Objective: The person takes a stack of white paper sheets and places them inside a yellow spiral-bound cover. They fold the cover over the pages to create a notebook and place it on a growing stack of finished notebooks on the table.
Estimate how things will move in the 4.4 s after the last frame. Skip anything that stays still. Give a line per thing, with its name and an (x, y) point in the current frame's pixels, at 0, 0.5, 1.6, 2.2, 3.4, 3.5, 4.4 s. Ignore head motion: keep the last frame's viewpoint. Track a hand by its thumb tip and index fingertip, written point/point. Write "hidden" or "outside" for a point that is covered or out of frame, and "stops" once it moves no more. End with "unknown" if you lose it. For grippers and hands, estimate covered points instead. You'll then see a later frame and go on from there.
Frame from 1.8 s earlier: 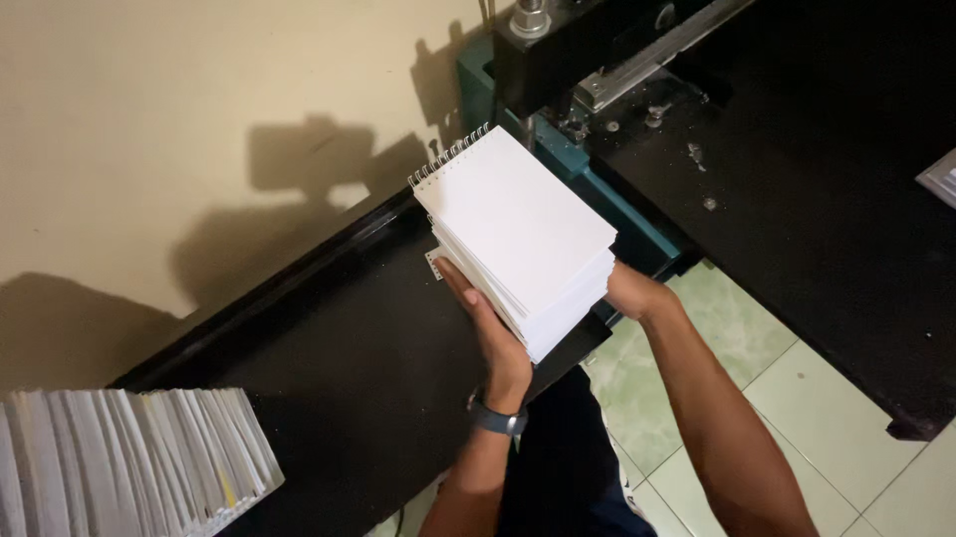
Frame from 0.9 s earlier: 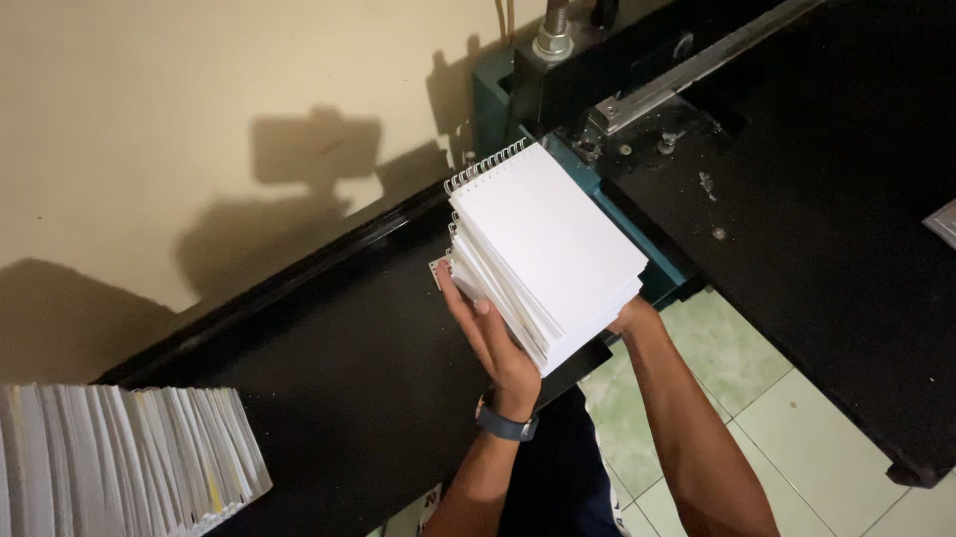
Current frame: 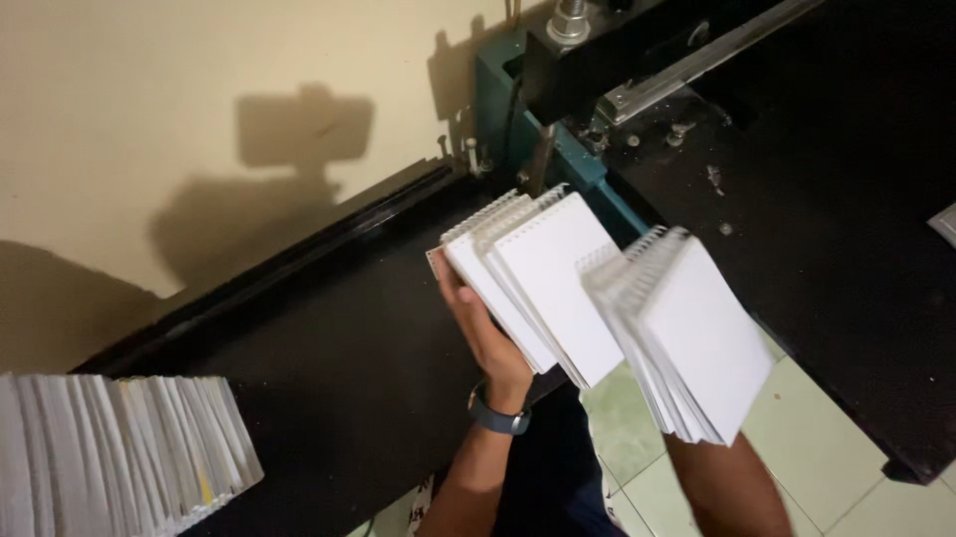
stack of white spiral-bound booklets: (560, 291) (554, 285) (510, 246) (522, 281) (501, 299) (503, 301) (533, 310)
spiral notebook with yellow cover and white pages: (702, 336) (775, 346) (824, 357) (591, 311) (581, 338) (583, 336) (764, 301)
left hand: (469, 299)/(436, 263) (463, 285)/(427, 262) (718, 260)/(751, 292) (502, 303)/(520, 300) (470, 177)/(485, 175) (474, 190)/(476, 175) (478, 236)/(468, 210)
right hand: (613, 278)/(594, 256) (626, 299)/(609, 282) (587, 286)/(568, 273) (636, 299)/(615, 296) (596, 411)/(584, 366) (599, 400)/(583, 357) (684, 345)/(716, 316)

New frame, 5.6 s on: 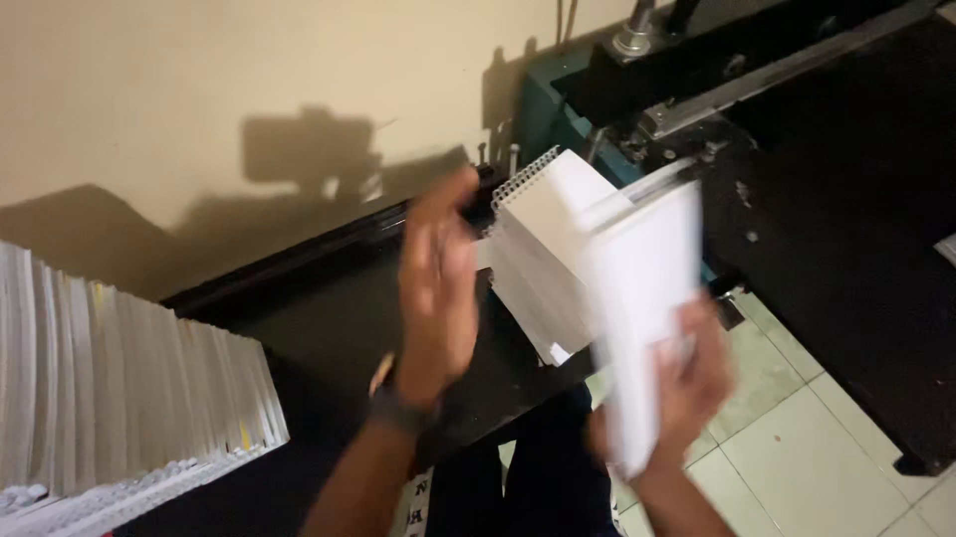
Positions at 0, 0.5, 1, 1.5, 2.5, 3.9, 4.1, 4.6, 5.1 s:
spiral notebook with yellow cover and white pages: (645, 313) (393, 355) (370, 336) (358, 343) (360, 344) (341, 291) stops
left hand: (457, 242)/(468, 189) (350, 353)/(324, 321) (352, 315)/(333, 281) (324, 314)/(315, 290) (317, 306)/(307, 297) (351, 343)/(341, 322) stops
right hand: (664, 356)/(659, 330) (423, 388)/(422, 377) (353, 298)/(340, 288) (365, 305)/(357, 291) (365, 303)/(359, 295) (375, 331)/(367, 312) (375, 332)/(371, 311) (385, 335)/(376, 313) (386, 336)/(378, 314)

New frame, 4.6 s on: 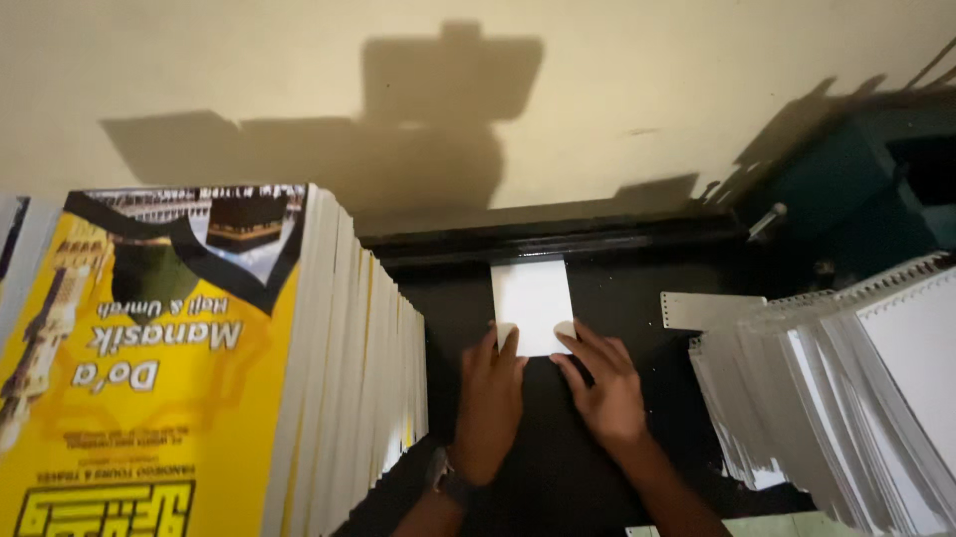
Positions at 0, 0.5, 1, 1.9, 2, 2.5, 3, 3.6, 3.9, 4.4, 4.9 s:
spiral notebook with yellow cover and white pages: (533, 306) (531, 307) (534, 307) (576, 424) (579, 424) (578, 434) (586, 419) (594, 408) (598, 398) (546, 460) (536, 488)
left hand: (526, 367)/(520, 336) (521, 368)/(516, 338) (527, 370)/(514, 321) (514, 415)/(507, 391) (513, 417)/(506, 392) (528, 432)/(504, 413) (534, 431)/(514, 416) (529, 436)/(519, 424) (532, 438)/(496, 399) (540, 522)/(515, 426) (525, 498)/(525, 436)
right hand: (559, 368)/(560, 342) (559, 368)/(559, 342) (556, 361)/(583, 321) (594, 420)/(601, 410) (600, 418)/(606, 410) (599, 422)/(610, 421) (612, 410)/(621, 405) (614, 406)/(624, 401) (635, 409)/(636, 405) outside/(545, 481) (615, 456)/(613, 431)

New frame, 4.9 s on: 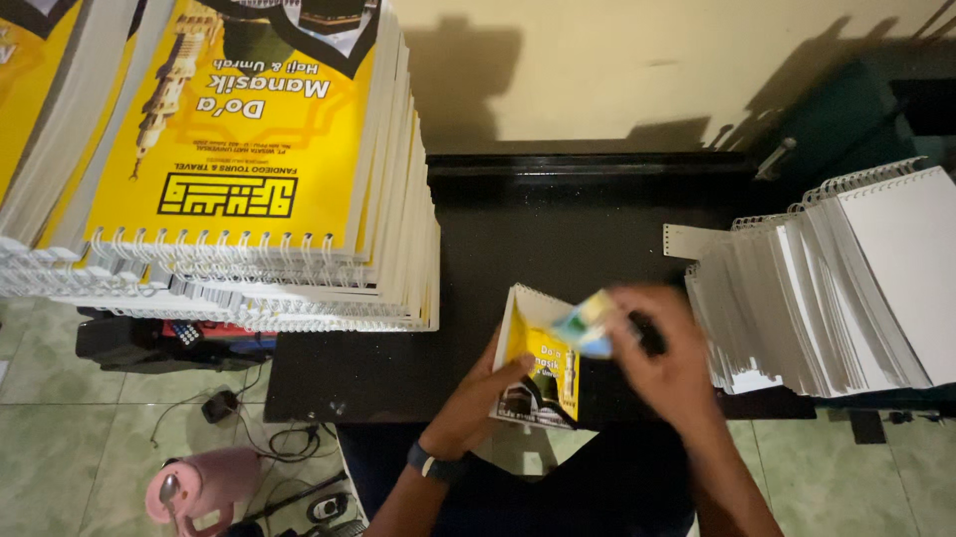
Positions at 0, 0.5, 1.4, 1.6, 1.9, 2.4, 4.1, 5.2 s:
spiral notebook with yellow cover and white pages: (541, 358) (553, 404) (550, 458) (644, 420) (585, 208) (252, 103) stops
spiral notebook with white pages: (911, 265) (911, 265) (911, 265) (911, 265) (911, 265) (911, 265) (891, 231) (551, 323)
left hand: (529, 368)/(531, 326) (536, 422)/(551, 357) (550, 465)/(551, 439) (375, 508)/(408, 382) (489, 399)/(496, 367) (493, 413)/(500, 390) (501, 410)/(510, 396) (550, 294)/(552, 289)
right hand: (615, 328)/(615, 309) (578, 388)/(574, 365) (557, 476)/(544, 455) (719, 429)/(708, 383) (670, 294)/(624, 210) (378, 98)/(404, 28) (730, 280)/(895, 213) (585, 294)/(600, 254)

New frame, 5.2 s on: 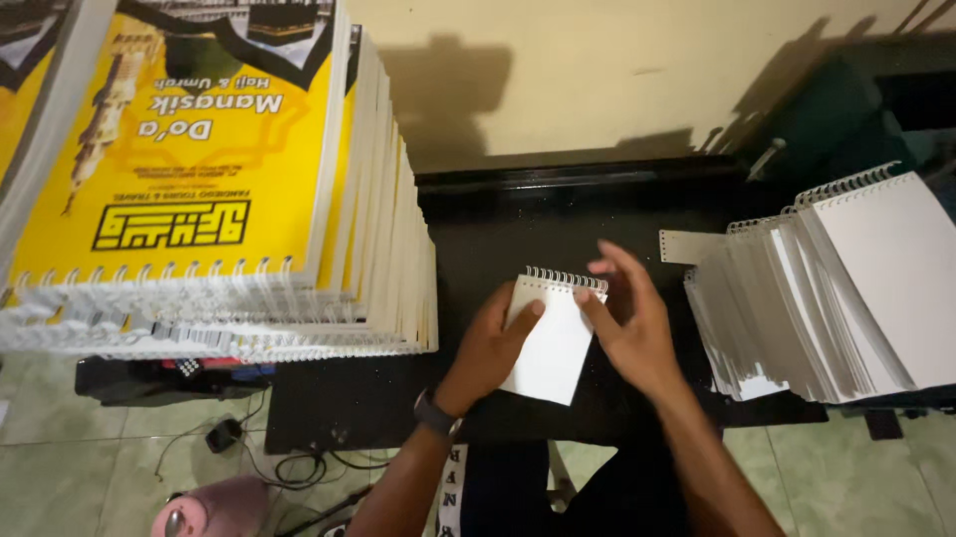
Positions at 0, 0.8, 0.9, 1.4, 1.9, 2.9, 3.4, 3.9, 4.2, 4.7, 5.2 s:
spiral notebook with white pages: (548, 339) (544, 336) (544, 337) (545, 344) (546, 344) (549, 336) (540, 272) (538, 235) (541, 236) (539, 237) (541, 244)
left hand: (546, 308)/(548, 303) (536, 294)/(538, 302) (535, 293)/(539, 300) (520, 287)/(530, 289) (519, 286)/(527, 285) (536, 401)/(533, 363) (533, 326)/(530, 297) (530, 282)/(524, 262) (528, 288)/(510, 257) (527, 285)/(525, 269) (526, 290)/(527, 274)
right hand: (582, 306)/(595, 264) (568, 299)/(568, 284) (569, 297)/(566, 282) (571, 296)/(566, 290) (569, 299)/(563, 291) (563, 395)/(570, 341) (565, 332)/(560, 298) (557, 287)/(559, 264) (558, 285)/(562, 262) (565, 283)/(563, 265) (569, 294)/(567, 272)

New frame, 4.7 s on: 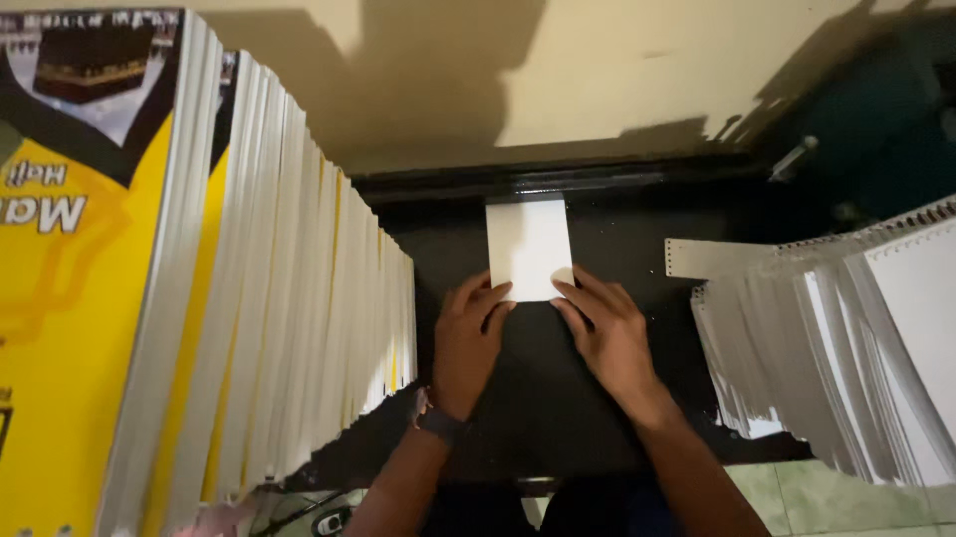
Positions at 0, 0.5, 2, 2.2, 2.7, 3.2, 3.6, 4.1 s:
spiral notebook with white pages: (529, 249) (530, 252) (546, 293) (578, 310) (572, 326) stops
left hand: (513, 309)/(512, 290) (512, 315)/(514, 296) (483, 317)/(482, 275) (488, 312)/(477, 272) (512, 315)/(514, 299) (518, 318)/(506, 310) (519, 318)/(513, 308) (514, 313)/(516, 304)
right hand: (556, 309)/(554, 288) (561, 318)/(559, 295) (577, 316)/(582, 285) (616, 307)/(615, 293) (595, 328)/(609, 304) (596, 333)/(614, 324) stops

